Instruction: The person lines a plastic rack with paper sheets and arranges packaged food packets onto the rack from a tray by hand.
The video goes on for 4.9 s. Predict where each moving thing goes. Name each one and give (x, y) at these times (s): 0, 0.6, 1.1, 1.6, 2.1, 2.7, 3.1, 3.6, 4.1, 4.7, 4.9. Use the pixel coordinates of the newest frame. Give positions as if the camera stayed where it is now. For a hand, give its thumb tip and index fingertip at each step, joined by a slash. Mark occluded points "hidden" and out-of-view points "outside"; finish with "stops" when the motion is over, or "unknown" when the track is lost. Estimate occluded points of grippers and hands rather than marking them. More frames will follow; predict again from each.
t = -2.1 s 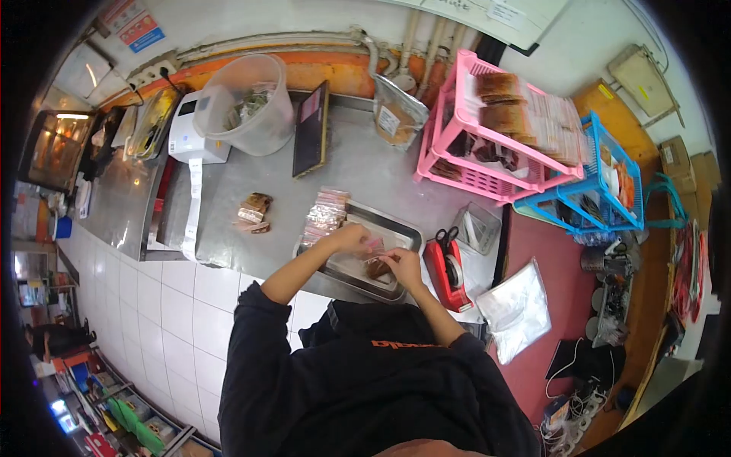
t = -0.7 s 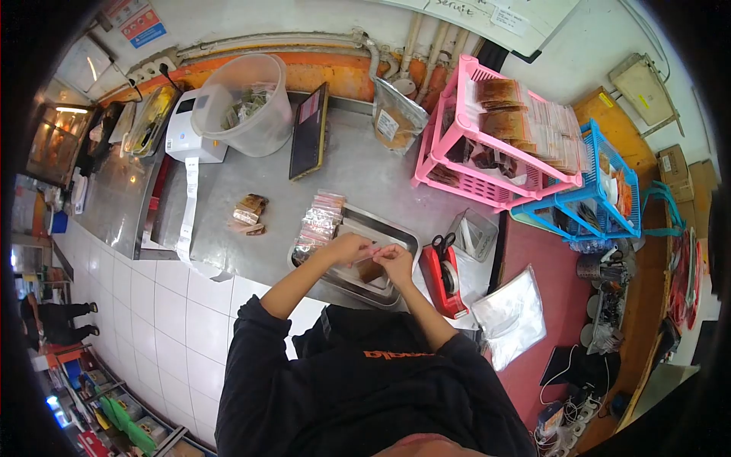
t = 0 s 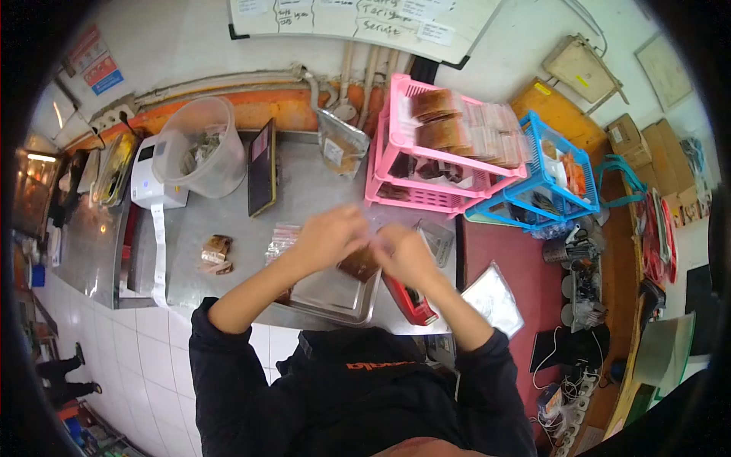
bunch of brown seasoning packets: (361, 260) (440, 107) (444, 99) hidden hidden hidden hidden hidden hidden hidden hidden
bunch of brown seasoning packets: (216, 254) (216, 254) (216, 254) (216, 254) (218, 247) (314, 282) (338, 286) (338, 279) (337, 280) (329, 282) (336, 276)
left hand: (362, 242)/(360, 232) (432, 127)/(421, 102) (444, 117)/(427, 109) (300, 182)/(294, 156) (208, 239)/(201, 264) (318, 271)/(318, 262) (323, 264)/(317, 240) (312, 268)/(310, 265) (316, 259)/(317, 256) (321, 285)/(320, 280) (321, 295)/(321, 291)
right hand: (376, 249)/(380, 241) (438, 122)/(430, 119) (461, 131)/(472, 125) (436, 164)/(434, 151) (330, 285)/(325, 276) (343, 285)/(340, 279) (352, 290)/(359, 278) (347, 292)/(351, 289) (339, 283)/(343, 283) (327, 277)/(336, 274) (352, 269)/(363, 262)

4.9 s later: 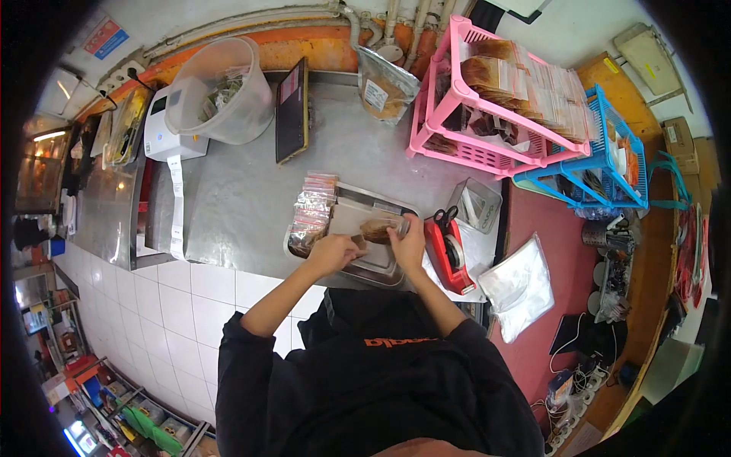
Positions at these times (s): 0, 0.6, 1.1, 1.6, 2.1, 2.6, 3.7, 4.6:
bunch of brown seasoning packets: (372, 233) (359, 238) (361, 233) (359, 237) (359, 239) (350, 241) (492, 43) (503, 44)
left hand: (356, 256)/(356, 251) (345, 238)/(343, 237) (345, 238)/(344, 232) (346, 235)/(344, 232) (345, 238)/(344, 233) (339, 234)/(338, 231) (469, 25)/outside (505, 42)/(468, 27)
right hand: (391, 228)/(404, 220) (359, 238)/(360, 236) (376, 218)/(389, 210) (372, 253)/(372, 252) (378, 224)/(389, 217) (379, 256)/(379, 252) (518, 37)/(519, 34) (515, 50)/(527, 57)

